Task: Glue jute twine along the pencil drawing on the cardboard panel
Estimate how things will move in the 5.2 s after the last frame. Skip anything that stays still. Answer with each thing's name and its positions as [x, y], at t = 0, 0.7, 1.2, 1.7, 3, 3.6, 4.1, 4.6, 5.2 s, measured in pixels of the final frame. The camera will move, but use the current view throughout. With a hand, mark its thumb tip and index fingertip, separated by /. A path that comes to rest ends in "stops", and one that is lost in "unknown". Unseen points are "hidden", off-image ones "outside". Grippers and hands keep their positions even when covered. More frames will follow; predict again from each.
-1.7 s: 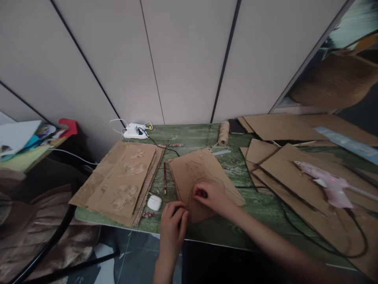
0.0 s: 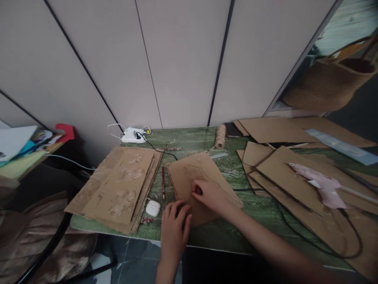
pink hot glue gun: [322, 185] [322, 185] [322, 185] [322, 185] [317, 178] [322, 179] [218, 186] [216, 184] [220, 185]
strand of jute twine: [190, 195] [192, 192] [194, 190] [193, 190] [197, 175] [196, 174] [192, 179] stops
left hand: [187, 214]/[191, 207] [187, 214]/[191, 206] [187, 214]/[191, 206] [187, 214]/[191, 206] [196, 185]/[203, 180] [196, 180]/[196, 181] [192, 182]/[195, 181] stops
right hand: [195, 194]/[195, 193] [197, 189]/[197, 190] [200, 186]/[199, 186] [198, 184]/[199, 185] [315, 175]/[328, 193] [323, 187]/[315, 193] [217, 192]/[224, 195] [216, 192]/[220, 192] [220, 189]/[225, 199]

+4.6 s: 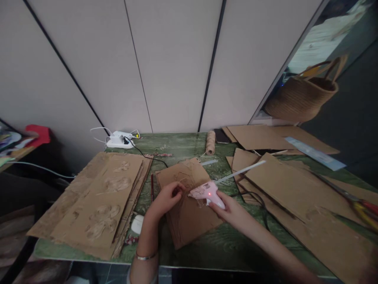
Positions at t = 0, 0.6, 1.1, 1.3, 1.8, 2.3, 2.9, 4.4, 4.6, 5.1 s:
pink hot glue gun: [207, 193] [211, 195] [204, 197] [205, 197] [208, 194] [213, 194] [214, 193] [232, 202] [235, 203] [273, 197]
right hand: [207, 203]/[211, 203] [211, 201]/[217, 211] [204, 204]/[212, 213] [204, 203]/[212, 213] [206, 200]/[216, 211] [212, 202]/[221, 212] [213, 200]/[221, 211] [233, 210]/[239, 219] [236, 212]/[241, 218] unknown

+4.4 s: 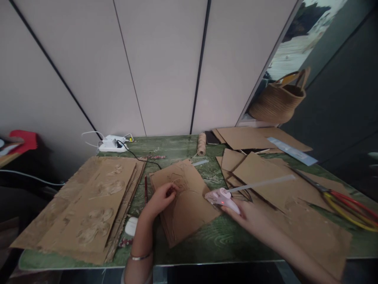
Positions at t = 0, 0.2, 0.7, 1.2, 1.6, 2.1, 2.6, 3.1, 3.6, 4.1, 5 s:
pink hot glue gun: [221, 198] [224, 200] [256, 191] [289, 182] stops
strand of jute twine: [178, 190] [179, 189] [179, 189] [177, 194] [184, 200] [191, 207] [190, 203] stops
cardboard panel with pencil drawing: [183, 200] [183, 200] [183, 200] [183, 200] [185, 201] [191, 209] stops
left hand: [175, 193]/[179, 192] [176, 193]/[179, 192] [178, 191]/[179, 190] [175, 211]/[176, 195] [176, 219]/[176, 202] [181, 231]/[185, 212] [184, 233]/[186, 211] [186, 230]/[185, 210] [188, 223]/[187, 205] [189, 221]/[186, 204] [139, 238]/[134, 239]

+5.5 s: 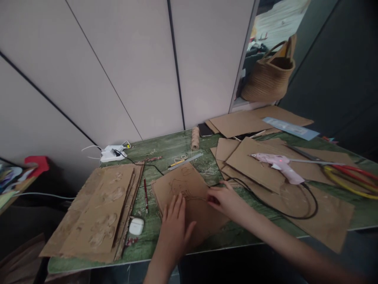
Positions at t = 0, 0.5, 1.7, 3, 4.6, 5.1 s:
strand of jute twine: [194, 198] [199, 199] [206, 201] [212, 204] [197, 198] [197, 198]
left hand: [189, 218]/[186, 199] [203, 214]/[191, 195] [213, 217]/[205, 198] [202, 219]/[209, 199] unknown
right hand: [211, 200]/[209, 204] [211, 202]/[211, 207] [215, 201]/[213, 204] [226, 207]/[222, 212] [229, 204]/[227, 204] [254, 191]/[245, 190]

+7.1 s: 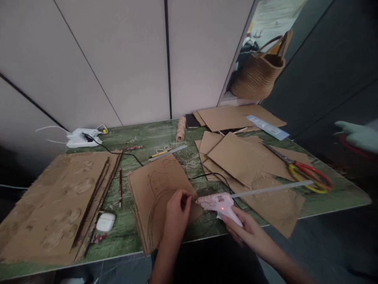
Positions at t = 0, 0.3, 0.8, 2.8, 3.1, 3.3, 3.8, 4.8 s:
pink hot glue gun: [220, 205] [219, 209] [222, 218] [265, 174] [251, 156] [255, 160] stops
strand of jute twine: [193, 198] [192, 198] [192, 199] [193, 198] [184, 198] [188, 197] [195, 200] [196, 201]
left hand: [190, 197]/[192, 200] [189, 197]/[191, 200] [189, 197]/[191, 201] [192, 198]/[194, 201] [182, 202]/[187, 199] [184, 210]/[190, 198] [188, 213]/[191, 195] [187, 212]/[190, 195]
right hand: [221, 215]/[228, 224] [219, 220]/[224, 228] [223, 231]/[221, 229] [256, 176]/[258, 198] [254, 154]/[259, 165] [246, 164]/[244, 165] [208, 205]/[207, 207] [206, 210]/[211, 216]

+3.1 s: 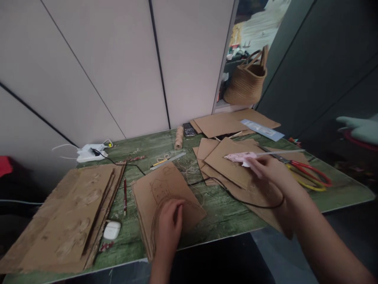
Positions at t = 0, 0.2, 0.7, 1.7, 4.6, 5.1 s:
strand of jute twine: [182, 202] [187, 202] [194, 205] [195, 206] [177, 198] [178, 198]
left hand: [182, 206]/[187, 204] [184, 215]/[189, 203] [189, 218]/[191, 200] [188, 217]/[191, 200] [220, 245]/[208, 214] [222, 249]/[209, 215]
right hand: [247, 157]/[254, 167] [239, 167]/[238, 168] [207, 209]/[207, 211] [205, 214]/[211, 220] unknown

